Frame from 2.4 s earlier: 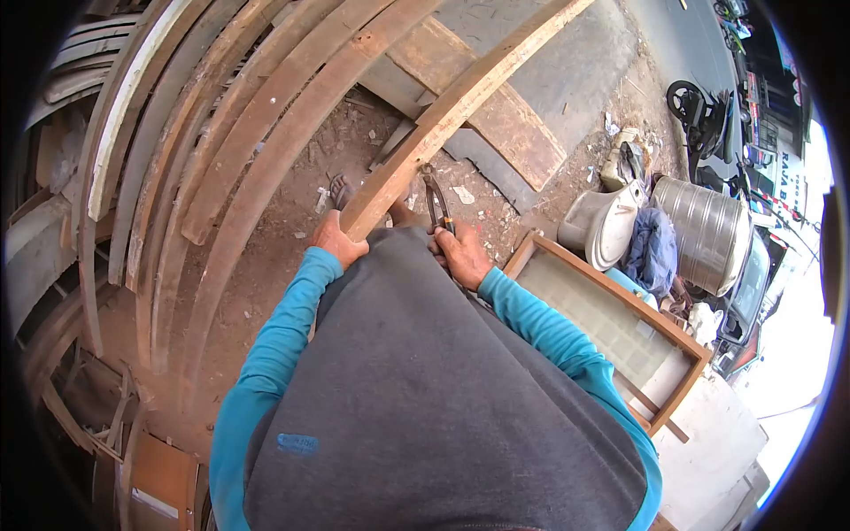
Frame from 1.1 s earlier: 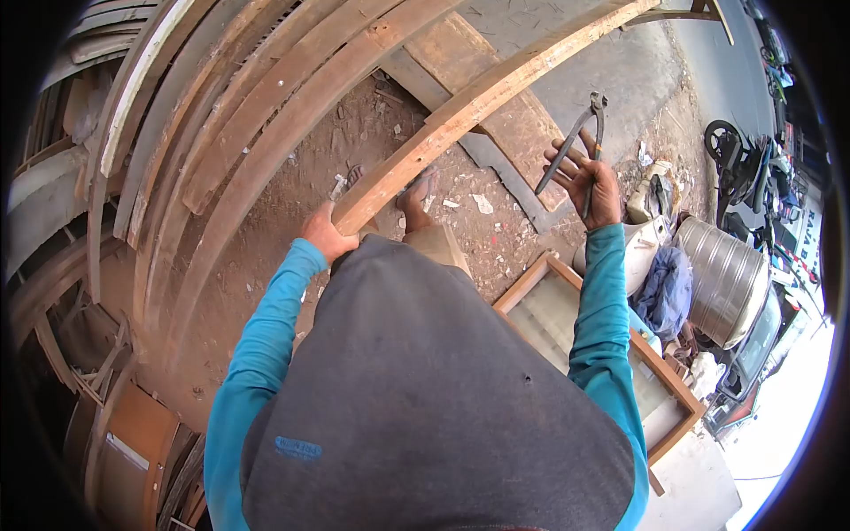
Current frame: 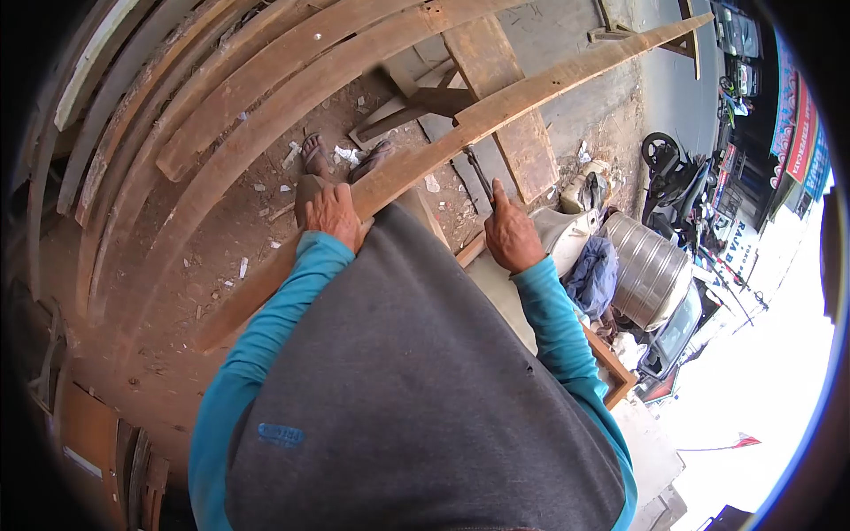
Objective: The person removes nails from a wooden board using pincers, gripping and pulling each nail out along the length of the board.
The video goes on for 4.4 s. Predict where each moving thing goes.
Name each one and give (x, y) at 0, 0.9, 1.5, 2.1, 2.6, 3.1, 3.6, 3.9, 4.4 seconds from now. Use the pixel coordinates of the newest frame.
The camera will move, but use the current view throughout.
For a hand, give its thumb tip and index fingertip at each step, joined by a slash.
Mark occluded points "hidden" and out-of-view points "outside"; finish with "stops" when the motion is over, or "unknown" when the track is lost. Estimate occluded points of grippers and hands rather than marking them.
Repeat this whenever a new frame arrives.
metal pincers: (483, 179) (506, 150) (509, 191) (493, 196) (521, 185) (561, 181) (514, 191) (512, 186) (523, 177)
right hand: (492, 218)/(499, 184) (515, 168)/(516, 156) (523, 212)/(503, 193) (499, 202)/(492, 212) (518, 207)/(512, 208) (535, 203)/(553, 181) (523, 218)/(507, 199) (528, 210)/(508, 187) (529, 187)/(513, 193)

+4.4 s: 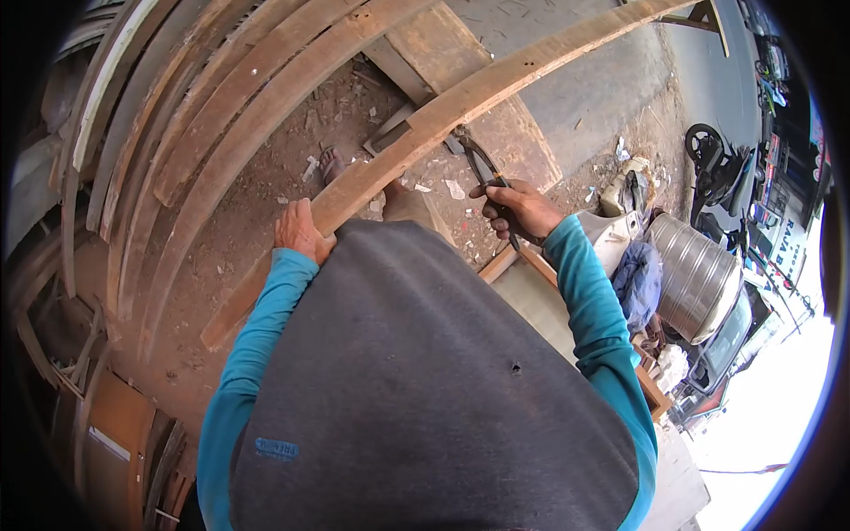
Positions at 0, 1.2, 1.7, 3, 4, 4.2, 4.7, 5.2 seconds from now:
long wooden board: (475, 94) (478, 91) (474, 86) (478, 87) (462, 88) (465, 86) (459, 98) (449, 100)
metal pincers: (486, 178) (488, 171) (461, 164) (475, 173) (540, 126) (546, 142) (482, 171) (449, 166)
right hand: (492, 189)/(478, 197) (514, 191)/(485, 167) (447, 189)/(442, 182) (469, 191)/(458, 189) (539, 138)/(533, 116) (553, 158)/(541, 133) (504, 195)/(477, 173) (435, 192)/(430, 192)

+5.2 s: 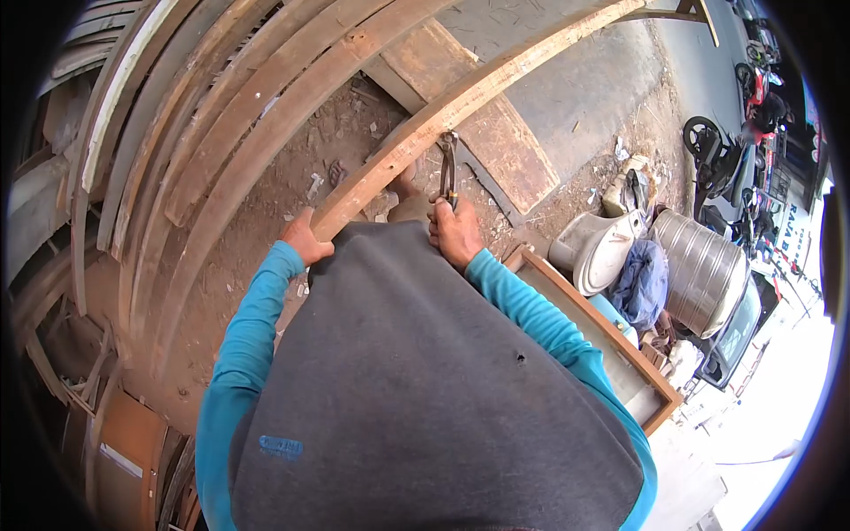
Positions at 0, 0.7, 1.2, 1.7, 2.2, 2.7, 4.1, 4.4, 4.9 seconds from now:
long wooden board: (445, 114) (470, 95) (477, 97) (472, 99) (475, 92) (481, 94) (485, 77) (483, 85) (517, 66)
metal pincers: (448, 178) (525, 155) (526, 155) (520, 153) (530, 131) (542, 139) (546, 122) stops
left hand: (328, 244)/(313, 216) (334, 247)/(314, 220) (337, 248)/(316, 226) (333, 248)/(313, 225) (334, 247)/(317, 223) (334, 250)/(314, 225) (381, 189)/(365, 168) (382, 200)/(368, 175) (382, 202)/(368, 175)
right hand: (435, 204)/(431, 204) (538, 180)/(518, 148) (547, 163)/(519, 146) (524, 161)/(506, 161) (528, 144)/(519, 127) (558, 152)/(532, 133) (565, 156)/(543, 126) (570, 151)/(543, 126) (542, 148)/(529, 149)

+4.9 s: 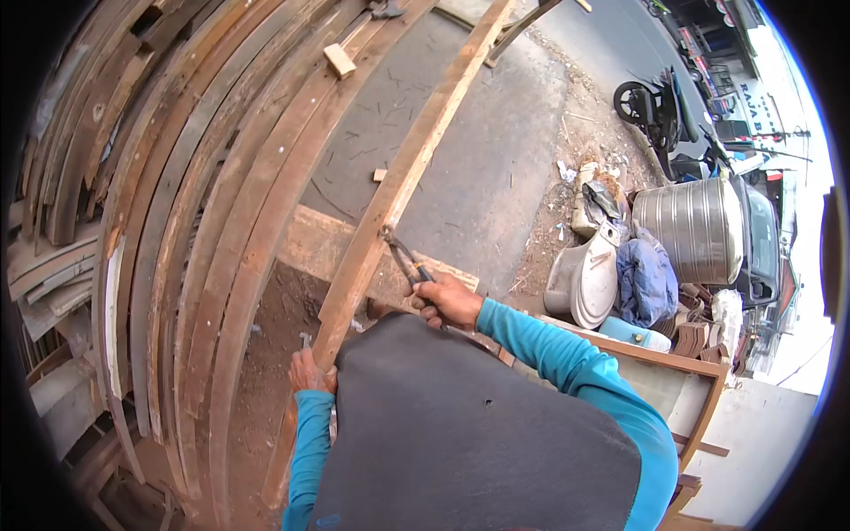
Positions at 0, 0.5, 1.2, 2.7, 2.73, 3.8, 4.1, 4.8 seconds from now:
long wooden board: (390, 199) (413, 137) (385, 208) (385, 200) (384, 199) (384, 212) (389, 200) (412, 123)
metal pincers: (410, 264) (399, 251) (434, 255) (436, 235) (437, 237) (434, 253) (420, 261) (453, 262)
left hand: (332, 369)/(312, 354) (324, 362)/(312, 352) (335, 369)/(314, 355) (325, 365)/(310, 354) (326, 365)/(310, 353) (330, 367)/(310, 355) (330, 366)/(312, 355) (329, 308)/(306, 286)
right hand: (417, 289)/(409, 294) (404, 283)/(405, 269) (461, 268)/(435, 261) (448, 259)/(436, 237) (450, 262)/(435, 241) (456, 258)/(432, 255) (422, 274)/(412, 278) (455, 281)/(446, 278)

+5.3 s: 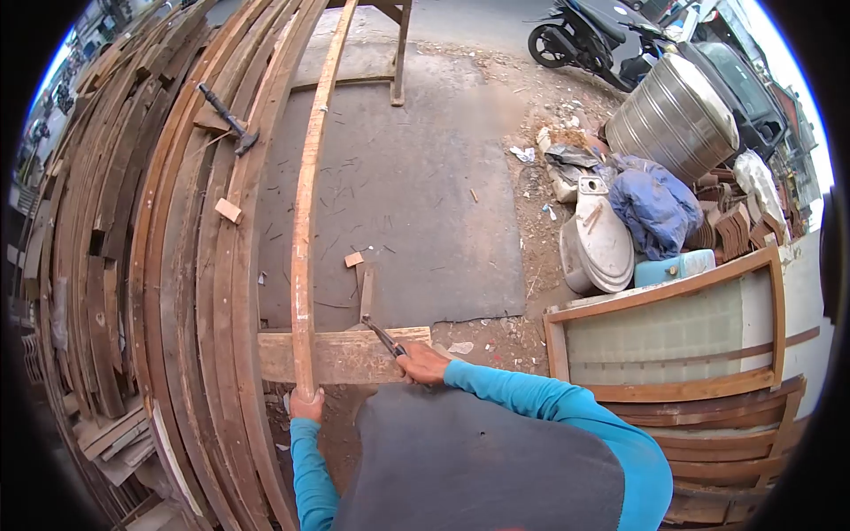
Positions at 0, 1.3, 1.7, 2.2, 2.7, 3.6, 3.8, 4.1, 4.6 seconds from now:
long wooden board: (301, 239) (313, 273) (317, 257) (319, 210) (314, 274) (316, 239) (316, 241) (314, 232) (310, 254)
metal pincers: (388, 341) (359, 265) (362, 257) (345, 295) (371, 289) (360, 286) (356, 304) (346, 321) (359, 298)
right hand: (399, 356)/(405, 369) (369, 258)/(358, 266) (362, 257)/(362, 268) (351, 314)/(355, 315) (381, 298)/(372, 291) (361, 289)/(359, 296) (355, 310)/(357, 318) (344, 333)/(349, 337) (364, 302)/(362, 305)

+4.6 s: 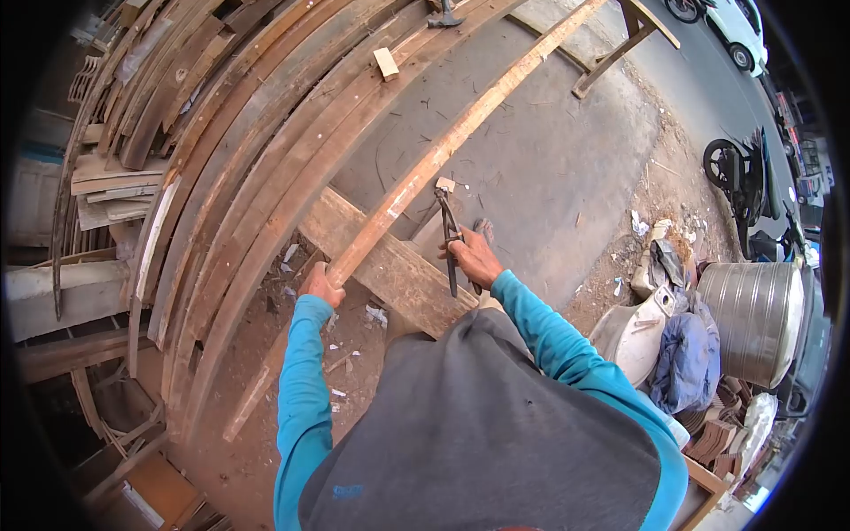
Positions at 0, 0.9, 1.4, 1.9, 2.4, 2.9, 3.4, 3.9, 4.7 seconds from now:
long wooden board: (433, 159) (463, 134) (454, 137) (444, 151) (450, 148) (452, 145) (447, 146) (437, 162) (433, 171)
metal pincers: (452, 235) (468, 212) (430, 212) (469, 212) (483, 194) (458, 205) (464, 221) (491, 193) (486, 186)
right hand: (454, 243)/(447, 242) (464, 215)/(457, 222) (426, 223)/(433, 218) (474, 216)/(465, 215) (490, 191)/(478, 188) (452, 207)/(449, 212) (469, 226)/(460, 223) (493, 190)/(481, 188) (476, 179)/(476, 190)

